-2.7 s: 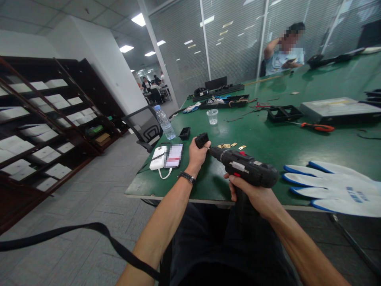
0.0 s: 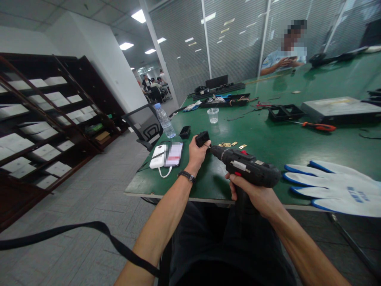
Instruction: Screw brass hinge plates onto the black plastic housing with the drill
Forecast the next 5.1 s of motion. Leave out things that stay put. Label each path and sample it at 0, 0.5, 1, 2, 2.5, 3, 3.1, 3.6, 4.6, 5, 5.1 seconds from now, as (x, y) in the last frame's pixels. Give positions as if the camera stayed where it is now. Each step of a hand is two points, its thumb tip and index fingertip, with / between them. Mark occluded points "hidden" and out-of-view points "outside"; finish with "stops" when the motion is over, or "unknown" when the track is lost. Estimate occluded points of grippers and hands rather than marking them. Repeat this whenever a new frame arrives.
right hand: (230, 175)/(232, 190) (230, 175)/(232, 189) (229, 175)/(232, 190) (229, 175)/(227, 184) (229, 175)/(227, 184) (229, 175)/(226, 183) (229, 175)/(226, 183) (229, 175)/(230, 188) (229, 175)/(232, 190) stops

